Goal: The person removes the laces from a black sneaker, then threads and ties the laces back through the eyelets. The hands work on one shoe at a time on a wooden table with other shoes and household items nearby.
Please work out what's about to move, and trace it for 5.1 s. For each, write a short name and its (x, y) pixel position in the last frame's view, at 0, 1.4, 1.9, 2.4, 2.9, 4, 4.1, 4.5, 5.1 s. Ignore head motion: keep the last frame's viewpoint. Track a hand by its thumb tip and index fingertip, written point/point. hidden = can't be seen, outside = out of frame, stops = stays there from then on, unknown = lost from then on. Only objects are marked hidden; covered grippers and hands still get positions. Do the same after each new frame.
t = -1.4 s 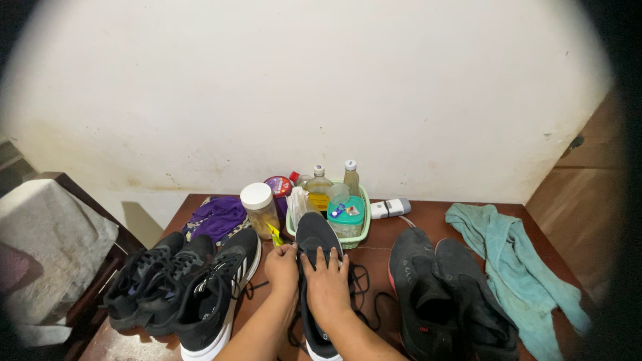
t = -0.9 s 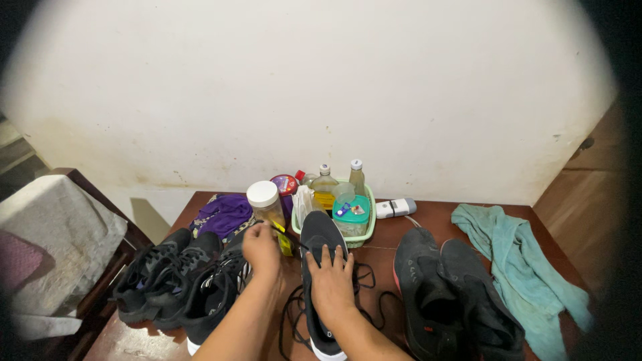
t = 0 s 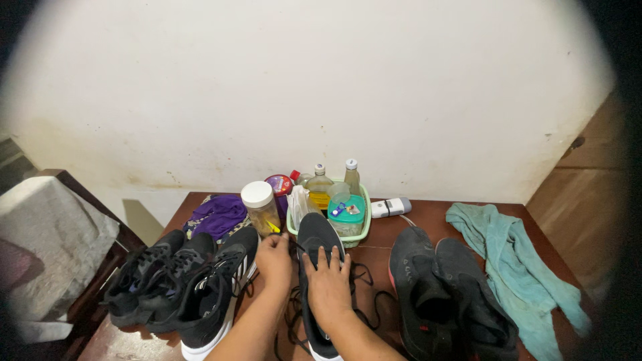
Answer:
black shoelace: (296, 244) (312, 250) (308, 251) (313, 232) (316, 216) (304, 254) stops
left hand: (285, 234)/(284, 240) (285, 215)/(290, 215) (289, 216)/(293, 216) (283, 186)/(289, 185) (303, 167)/(306, 167) (302, 254)/(296, 257) (303, 254)/(296, 256) (298, 254)/(293, 256) (293, 254)/(287, 255)
right hand: (316, 277)/(307, 252) (345, 265)/(345, 265) (327, 247)/(328, 235) (334, 198)/(328, 191) (328, 179)/(322, 178) (321, 274)/(317, 243) (322, 274)/(319, 247) (323, 266)/(317, 243) (324, 263)/(306, 250)

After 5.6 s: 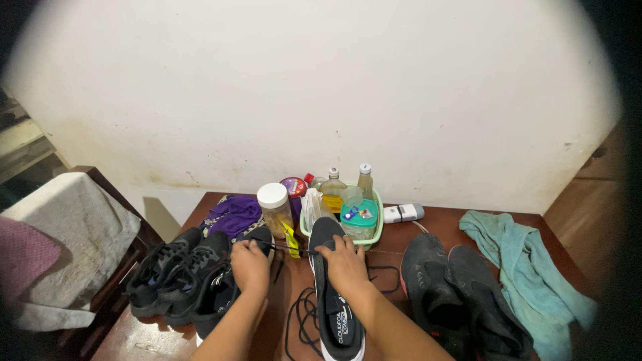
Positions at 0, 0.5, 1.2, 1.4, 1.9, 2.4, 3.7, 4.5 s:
black shoelace: (293, 250) (322, 252) (324, 244) (326, 230) (332, 193) (336, 176) (312, 202) (324, 252)
left hand: (252, 240)/(246, 244) (278, 226)/(278, 228) (299, 201)/(303, 202) (308, 174)/(311, 174) (316, 114)/(319, 109) (328, 125)/(328, 113) (299, 160)/(287, 144) (316, 251)/(313, 243)
right hand: (334, 262)/(318, 248) (365, 248)/(361, 239) (348, 229)/(352, 243) (345, 203)/(343, 216) (350, 153)/(342, 163) (355, 119)/(345, 125) (356, 215)/(361, 213) (339, 253)/(347, 256)

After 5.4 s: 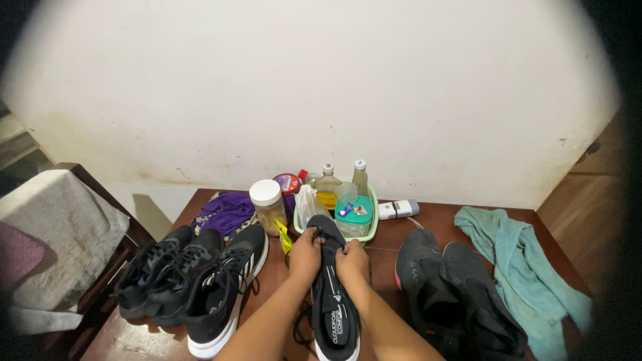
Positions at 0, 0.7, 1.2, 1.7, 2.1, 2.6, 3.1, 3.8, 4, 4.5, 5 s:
black shoelace: (325, 242) (332, 244) (320, 207) (321, 155) (317, 150) (331, 198) (346, 185) (353, 180) (348, 194) (322, 188) (300, 247)
left hand: (318, 238)/(317, 228) (317, 241)/(314, 231) (317, 167)/(316, 155) (321, 93)/(321, 79) (309, 84)/(310, 73) (311, 193)/(320, 177) (290, 180)/(298, 179) (284, 188)/(286, 185) (297, 221)/(290, 207) (333, 254)/(322, 243) (319, 255)/(312, 245)
right hand: (339, 250)/(347, 252) (363, 248)/(362, 248) (344, 232)/(347, 226) (328, 233)/(321, 224) (309, 212)/(304, 216) (328, 176)/(325, 188) (349, 157)/(343, 167) (366, 158)/(356, 164) (353, 157)/(342, 161) (316, 145)/(306, 144) (340, 233)/(338, 230)

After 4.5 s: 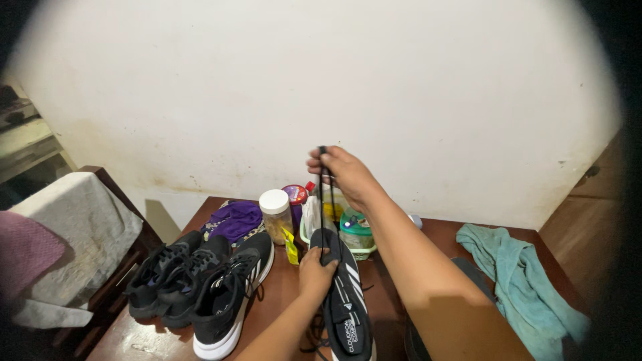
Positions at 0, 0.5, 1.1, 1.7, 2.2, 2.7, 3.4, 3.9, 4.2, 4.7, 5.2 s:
black sneaker with white stripes: (341, 296) (339, 295) (338, 294) (327, 293) stops
black shoelace: (327, 196) (303, 254) (300, 261) (301, 260) (300, 257) (316, 245) (335, 205) (334, 209) (334, 212) (342, 208) (340, 209)
left hand: (334, 262)/(324, 252) (321, 263)/(314, 253) (329, 273)/(315, 259) (325, 266)/(313, 248) (327, 266)/(313, 247) (326, 260)/(320, 253) (338, 204)/(341, 202) (337, 188)/(343, 193) (337, 194)/(337, 204) (340, 225)/(347, 222) (309, 193)/(318, 187)
right hand: (323, 156)/(314, 154) (342, 242)/(340, 239) (339, 261)/(344, 261) (344, 255)/(348, 259) (343, 258)/(349, 258) (350, 246)/(357, 247) (334, 190)/(341, 194) (351, 188)/(339, 200) (348, 187)/(337, 204) (342, 188)/(334, 202) (354, 210)/(353, 224)

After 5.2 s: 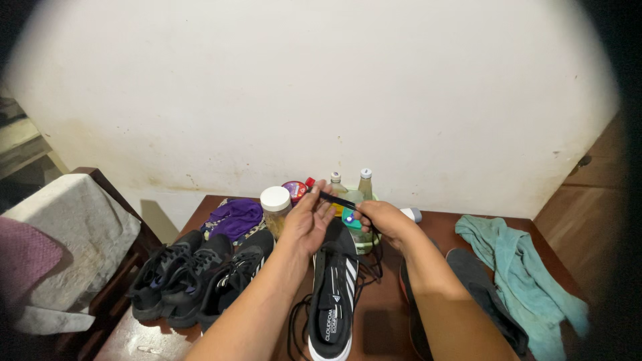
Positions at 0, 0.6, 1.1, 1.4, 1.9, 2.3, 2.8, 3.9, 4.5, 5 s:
black shoelace: (345, 205) (355, 210) (350, 205) (344, 170) (337, 208) (343, 264) (349, 262) (346, 251) (344, 239) (327, 238)
left hand: (315, 189)/(323, 183) (277, 201)/(281, 191) (270, 202)/(278, 193) (281, 201)/(291, 192) (326, 265)/(343, 249) (320, 269)/(331, 263) (336, 266)/(319, 254) (324, 264)/(320, 259) (308, 275)/(313, 270) (318, 258)/(316, 246)
right hand: (359, 206)/(358, 219) (385, 210)/(382, 221) (367, 198)/(360, 210) (356, 154)/(343, 167) (356, 162)/(339, 188) (352, 216)/(350, 229) (353, 259)/(356, 253) (350, 243)/(356, 251) (346, 216)/(339, 225) (325, 207)/(317, 216)

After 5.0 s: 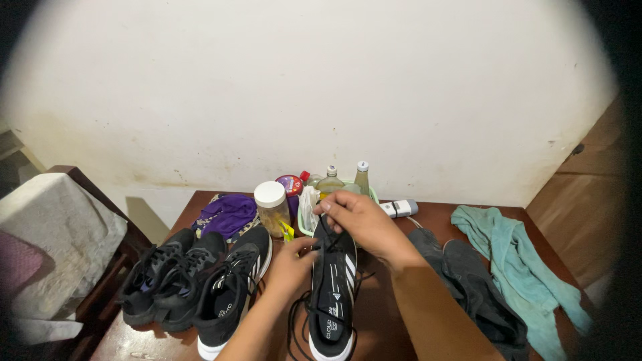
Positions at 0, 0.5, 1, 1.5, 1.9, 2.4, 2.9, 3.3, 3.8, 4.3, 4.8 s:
black shoelace: (324, 236) (314, 231) (325, 216) (338, 237) (344, 207) (364, 204) (379, 240) (360, 263) (361, 277) (332, 273) (327, 261)
left hand: (314, 254)/(312, 242) (307, 232)/(314, 229) (310, 237)/(310, 238) (329, 232)/(336, 242) (318, 211)/(327, 220) (336, 200)/(342, 213) (369, 239)/(384, 238) (334, 247)/(357, 253) (350, 274)/(355, 277) (326, 271)/(328, 262) (321, 258)/(319, 244)
right hand: (323, 205)/(314, 214) (322, 216)/(314, 228) (344, 203)/(336, 219) (339, 227)/(340, 240) (371, 203)/(362, 215) (404, 210)/(388, 222) (404, 214)/(379, 225) (366, 249)/(367, 258) (368, 243)/(371, 256) (341, 251)/(338, 238) (340, 254)/(338, 257)

